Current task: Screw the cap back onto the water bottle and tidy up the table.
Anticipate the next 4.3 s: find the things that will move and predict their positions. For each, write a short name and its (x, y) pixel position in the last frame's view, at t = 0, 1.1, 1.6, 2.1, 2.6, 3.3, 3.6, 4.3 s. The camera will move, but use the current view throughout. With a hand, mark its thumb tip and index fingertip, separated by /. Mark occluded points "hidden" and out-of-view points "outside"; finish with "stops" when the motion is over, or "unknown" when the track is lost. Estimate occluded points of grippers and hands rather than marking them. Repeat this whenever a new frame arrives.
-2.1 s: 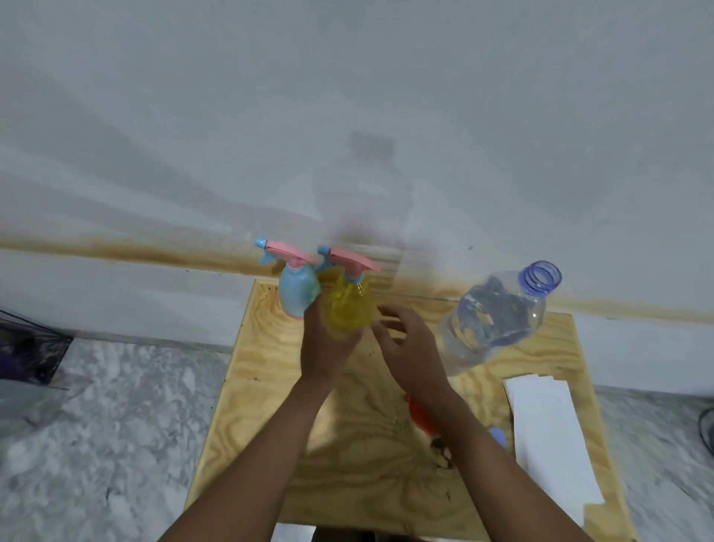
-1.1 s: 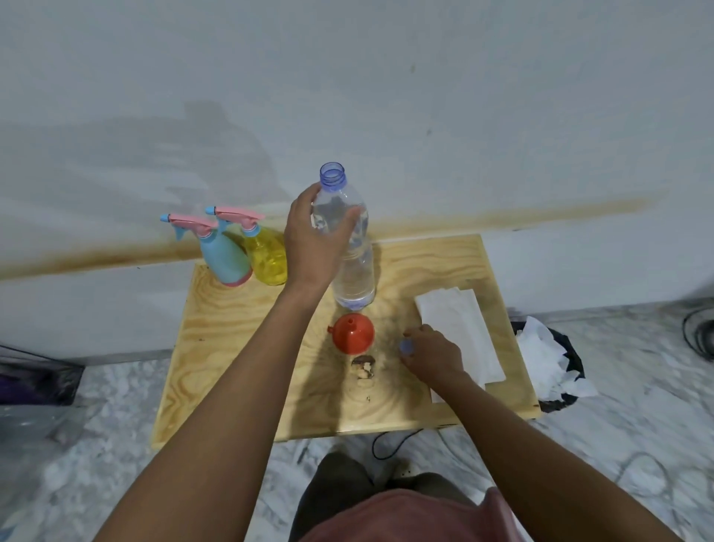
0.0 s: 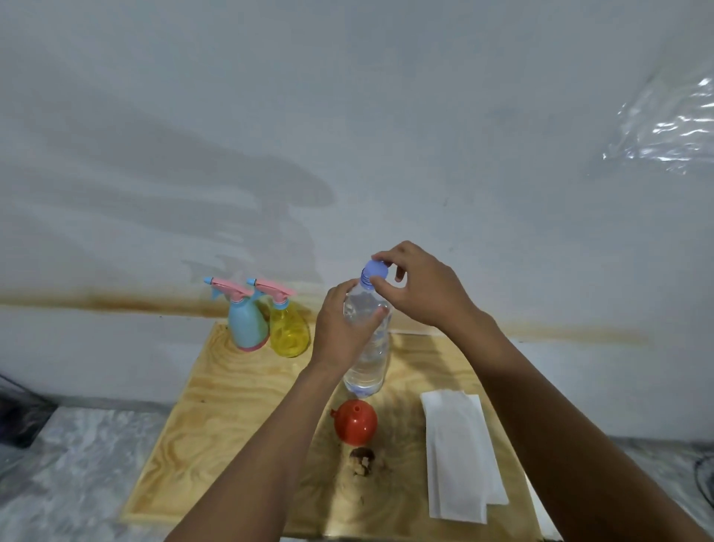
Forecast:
red funnel: (356, 421) (356, 421) (356, 421) (356, 421) (356, 421) (356, 421) (358, 419) (327, 404)
left hand: (385, 306)/(357, 281) (386, 305)/(361, 281) (387, 307)/(364, 278) (386, 308)/(365, 279) (383, 311)/(362, 278) (365, 393)/(339, 364) (370, 424)/(357, 402) (326, 396)/(320, 387)
right hand: (375, 277)/(371, 258) (362, 280)/(367, 257) (359, 275)/(369, 259) (360, 277)/(375, 269) (358, 275)/(365, 262) (379, 348)/(397, 323) (364, 355)/(387, 316) (352, 343)/(379, 318)

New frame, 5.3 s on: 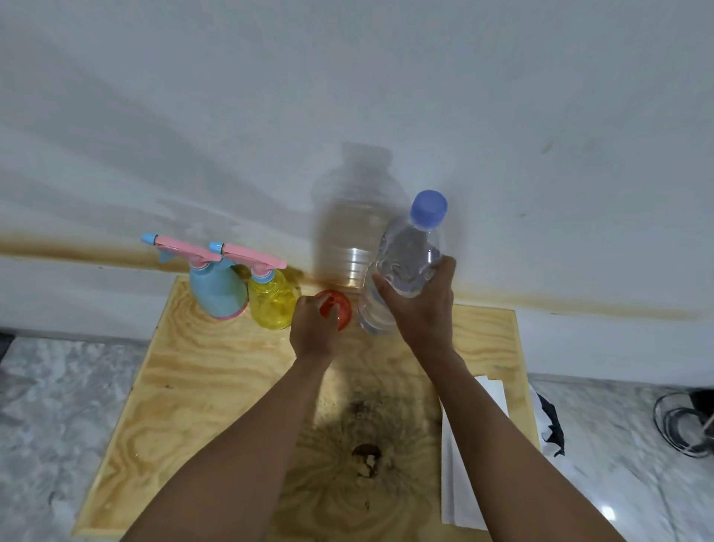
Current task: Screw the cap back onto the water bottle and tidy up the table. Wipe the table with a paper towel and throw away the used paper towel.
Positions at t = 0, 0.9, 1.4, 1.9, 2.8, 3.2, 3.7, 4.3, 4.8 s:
white paper towel: (466, 453) (466, 453) (466, 453) (477, 442) (583, 456) (574, 452) (439, 464) (262, 442) (239, 398)
left hand: (334, 302)/(328, 291) (424, 452)/(405, 407) (429, 461)/(409, 412) (429, 459)/(409, 412) (435, 467)/(411, 415) (489, 436)/(464, 397) (431, 432)/(414, 400) (244, 462)/(237, 441) (171, 444)/(136, 404)
right hand: (376, 277)/(422, 264) (483, 453)/(487, 443) (444, 429)/(452, 423) (463, 426)/(456, 427) (616, 458)/(599, 453) (610, 439)/(595, 432) (483, 436)/(467, 421) (278, 436)/(277, 435) (250, 388)/(248, 384)

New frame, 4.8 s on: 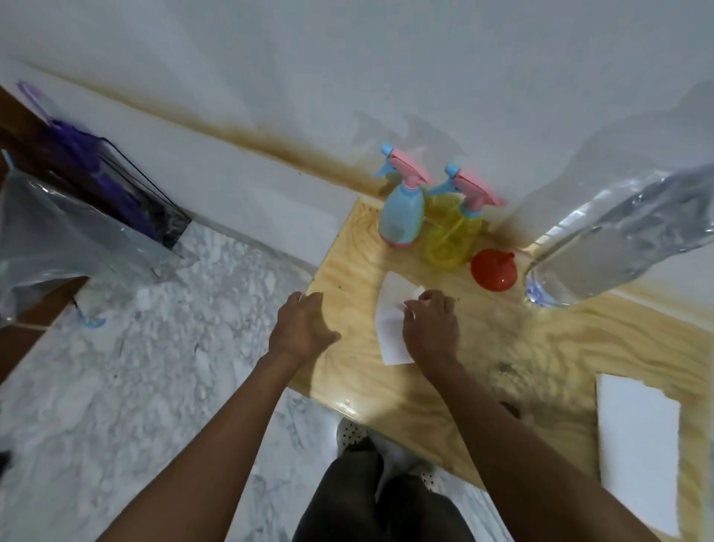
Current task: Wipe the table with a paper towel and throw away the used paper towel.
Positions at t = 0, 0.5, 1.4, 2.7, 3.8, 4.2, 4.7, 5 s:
white paper towel: (396, 318) (396, 309) (373, 300) (365, 284) (369, 327) (403, 318) (628, 424) outside
left hand: (344, 333)/(319, 292) (343, 341)/(318, 292) (342, 342)/(318, 291) (343, 341)/(319, 291) (343, 340)/(320, 292) (362, 329)/(345, 295) (591, 406)/(583, 364) outside
right hand: (411, 313)/(407, 310) (396, 331)/(398, 299) (361, 313)/(364, 273) (369, 290)/(351, 266) (371, 345)/(361, 321) (414, 304)/(407, 294) (666, 423)/(675, 403) outside

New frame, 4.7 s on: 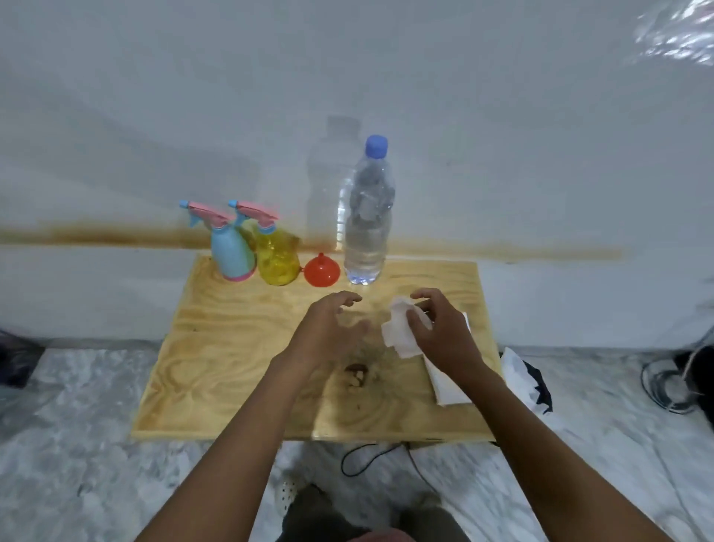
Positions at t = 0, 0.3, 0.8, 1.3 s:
white paper towel: (404, 327) (518, 353) (598, 380) (572, 374)
left hand: (371, 323)/(363, 300) (474, 346)/(465, 325) (513, 366)/(492, 336) (510, 368)/(488, 331)
right hand: (410, 312)/(410, 297) (525, 336)/(520, 329) (609, 375)/(602, 364) (591, 369)/(586, 359)

